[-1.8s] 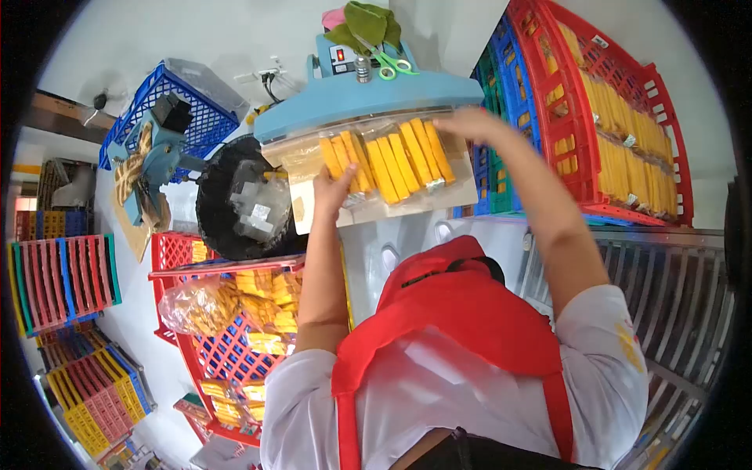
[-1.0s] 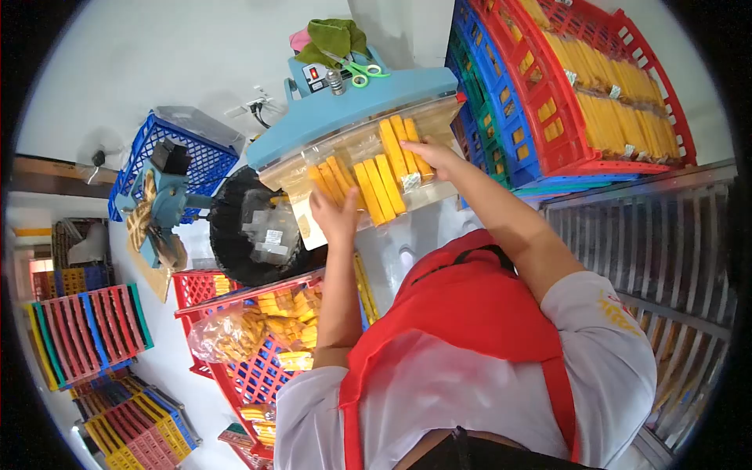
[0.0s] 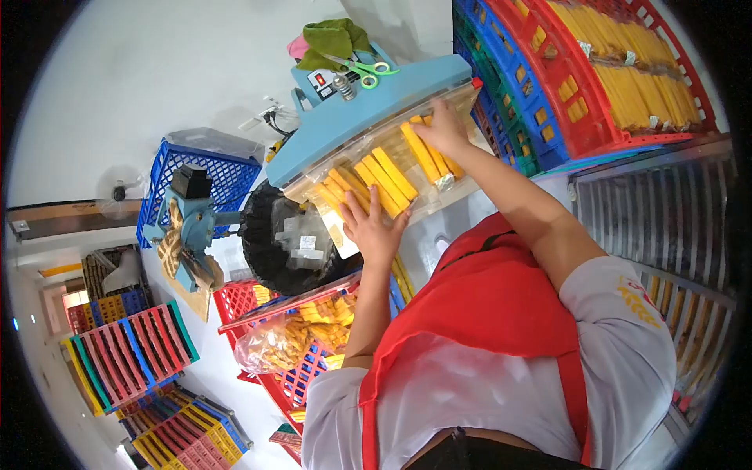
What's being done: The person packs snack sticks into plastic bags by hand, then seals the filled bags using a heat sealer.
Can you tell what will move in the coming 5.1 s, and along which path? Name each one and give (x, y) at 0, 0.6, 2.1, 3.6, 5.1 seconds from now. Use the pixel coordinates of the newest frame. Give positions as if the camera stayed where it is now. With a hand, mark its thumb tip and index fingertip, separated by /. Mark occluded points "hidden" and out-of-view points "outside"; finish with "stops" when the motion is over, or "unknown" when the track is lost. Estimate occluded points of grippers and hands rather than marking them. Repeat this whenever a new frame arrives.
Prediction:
clear bag of yellow snack sticks: (344, 194) (339, 192) (354, 116) outside hidden
clear bag of yellow snack sticks: (385, 184) (376, 183) (531, 85) outside hidden
clear bag of yellow snack sticks: (430, 150) (446, 141) (516, 53) outside hidden
right hand: (414, 125)/(432, 100) (427, 144)/(415, 114) (518, 105)/(529, 36) (597, 2)/outside (326, 132)/(334, 118)

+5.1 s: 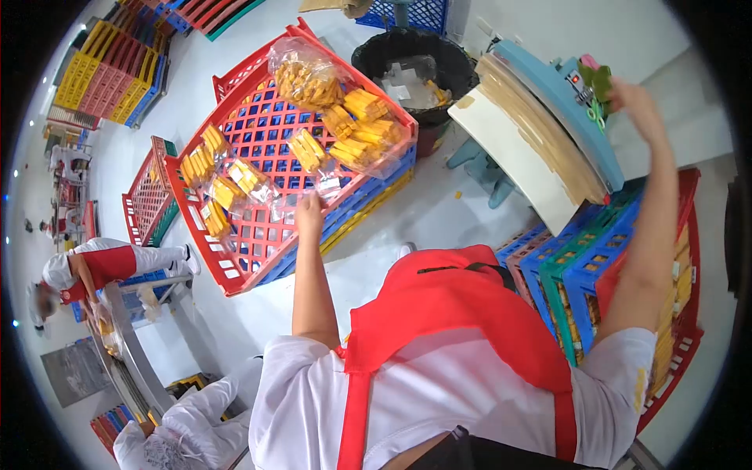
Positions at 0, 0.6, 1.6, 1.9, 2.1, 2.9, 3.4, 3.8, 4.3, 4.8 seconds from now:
narrow bag of yellow snack sticks: (354, 154) (359, 149) (500, 64) (510, 31) (511, 35) (522, 94) (522, 107) (525, 107) (528, 124) (535, 125)
left hand: (314, 194)/(320, 199) (350, 133)/(337, 131) outside (506, 23)/(505, 19) (502, 26)/(503, 20) (508, 73)/(511, 78) (521, 84)/(521, 73) (522, 89)/(530, 89) (524, 108)/(535, 105) (535, 110)/(535, 111)
right hand: (613, 83)/(607, 88) (481, 178)/(474, 163) (541, 87)/(499, 69) (527, 55)/(530, 38) (531, 47)/(526, 34) (537, 101)/(534, 100) (539, 93)/(543, 96) (540, 91)/(543, 91) (535, 114)/(532, 116) (549, 122)/(543, 123)

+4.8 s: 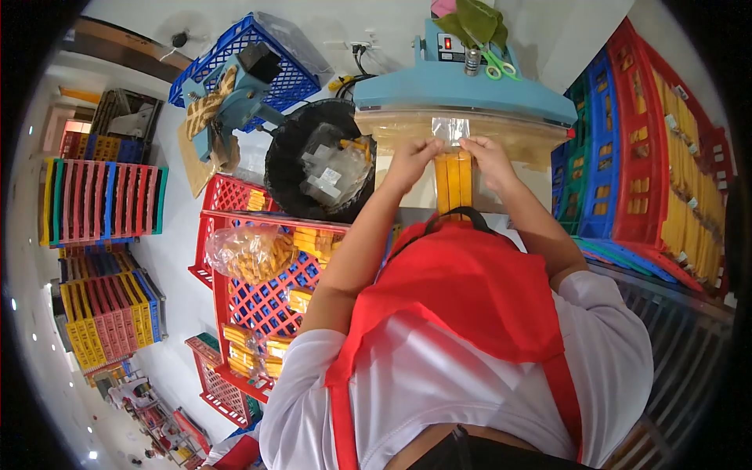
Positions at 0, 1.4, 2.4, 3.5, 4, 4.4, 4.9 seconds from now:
narrow bag of yellow snack sticks: (452, 177) (390, 148) stops
labelled bag of yellow snack sticks: hidden hidden (306, 243) (319, 189) (388, 162) (465, 128) (464, 157)
left hand: (441, 147)/(442, 142) (388, 153)/(384, 137) (305, 254)/(302, 245) (286, 197)/(249, 184) (392, 196)/(314, 133) (470, 194)/(402, 91) (471, 181)/(464, 142)
right hand: (463, 139)/(458, 146) (395, 138)/(397, 128) (460, 153)/(457, 154) (331, 183)/(309, 192) (415, 143)/(387, 148) (468, 184)/(453, 136) (478, 181)/(477, 135)

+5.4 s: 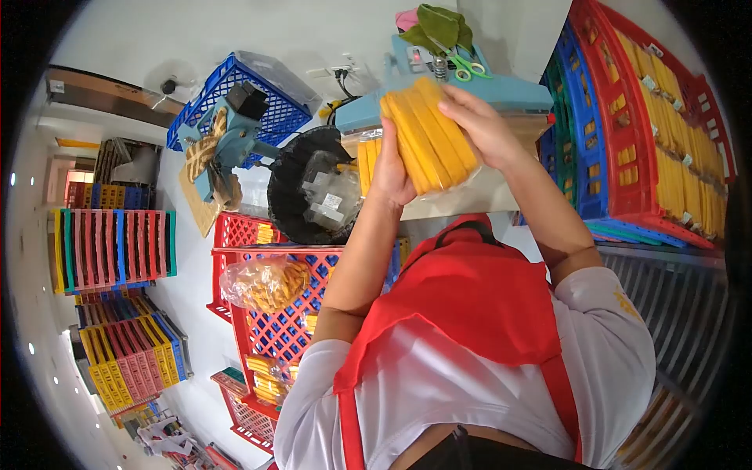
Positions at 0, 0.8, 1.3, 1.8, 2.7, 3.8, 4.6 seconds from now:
labelled bag of yellow snack sticks: (428, 135) (444, 141) (443, 144) (466, 178) (462, 188) (463, 200) (473, 192)
left hand: (381, 120)/(423, 109) (453, 147)/(420, 120) (441, 144)/(436, 137) (444, 150)/(448, 149) (444, 152)/(447, 156) (454, 168)/(457, 174) (467, 162)/(477, 160)
right hand: (442, 103)/(432, 90) (469, 140)/(469, 120) (469, 136)/(469, 136) (481, 153)/(479, 156) (475, 159)/(473, 156) (481, 181)/(480, 181) (485, 153)/(492, 154)

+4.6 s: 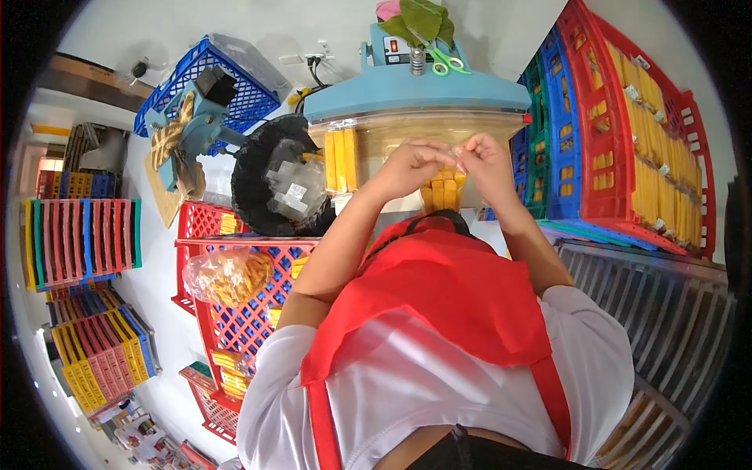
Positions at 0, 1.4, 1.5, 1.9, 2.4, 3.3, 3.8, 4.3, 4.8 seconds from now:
labelled bag of yellow snack sticks: (443, 188) (437, 184) (439, 183) (439, 185) (438, 186) (425, 153) (409, 152) (412, 160) (403, 183)
left hand: (439, 159)/(450, 157) (444, 149)/(449, 141) (444, 149)/(449, 140) (437, 154)/(442, 146) (433, 157)/(438, 154) (414, 120)/(407, 116) (412, 150)/(389, 128) (411, 154)/(383, 139) (401, 145)/(401, 140)
right hand: (458, 150)/(466, 151) (451, 152)/(448, 158) (453, 151)/(451, 156) (454, 153)/(449, 155) (450, 153)/(446, 155) (437, 115)/(436, 116) (414, 127)/(419, 121) (419, 132)/(413, 128) (415, 183)/(408, 159)

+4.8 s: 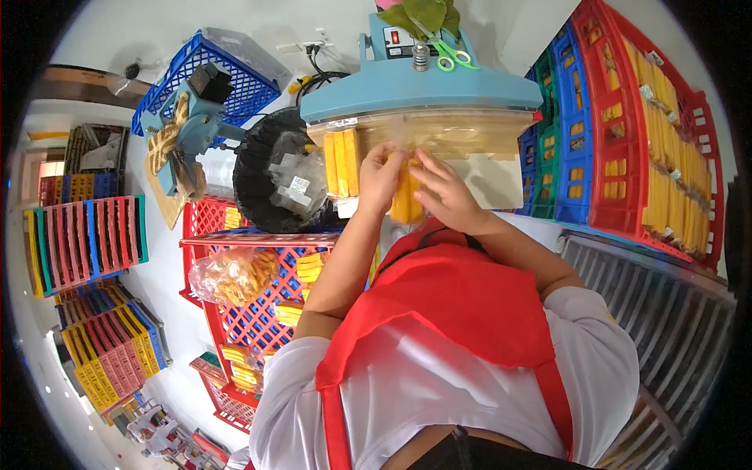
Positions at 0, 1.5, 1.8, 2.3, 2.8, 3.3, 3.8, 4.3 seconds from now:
labelled bag of yellow snack sticks: (407, 192) (420, 172) (436, 172) (435, 178) (438, 181) (448, 180) (442, 184) (441, 176)
left hand: (404, 151)/(404, 144) (417, 168)/(380, 127) (420, 149)/(410, 137) (413, 159)/(412, 158) (417, 152)/(418, 152) (428, 172)/(431, 168) (422, 140)/(424, 141) (429, 128)/(429, 123)
right hand: (419, 193)/(412, 167) (444, 145)/(432, 127) (449, 148)/(444, 133) (440, 155)/(437, 153) (451, 156)/(447, 150) (475, 171)/(470, 169) (458, 151)/(459, 156) (456, 142)/(452, 136)

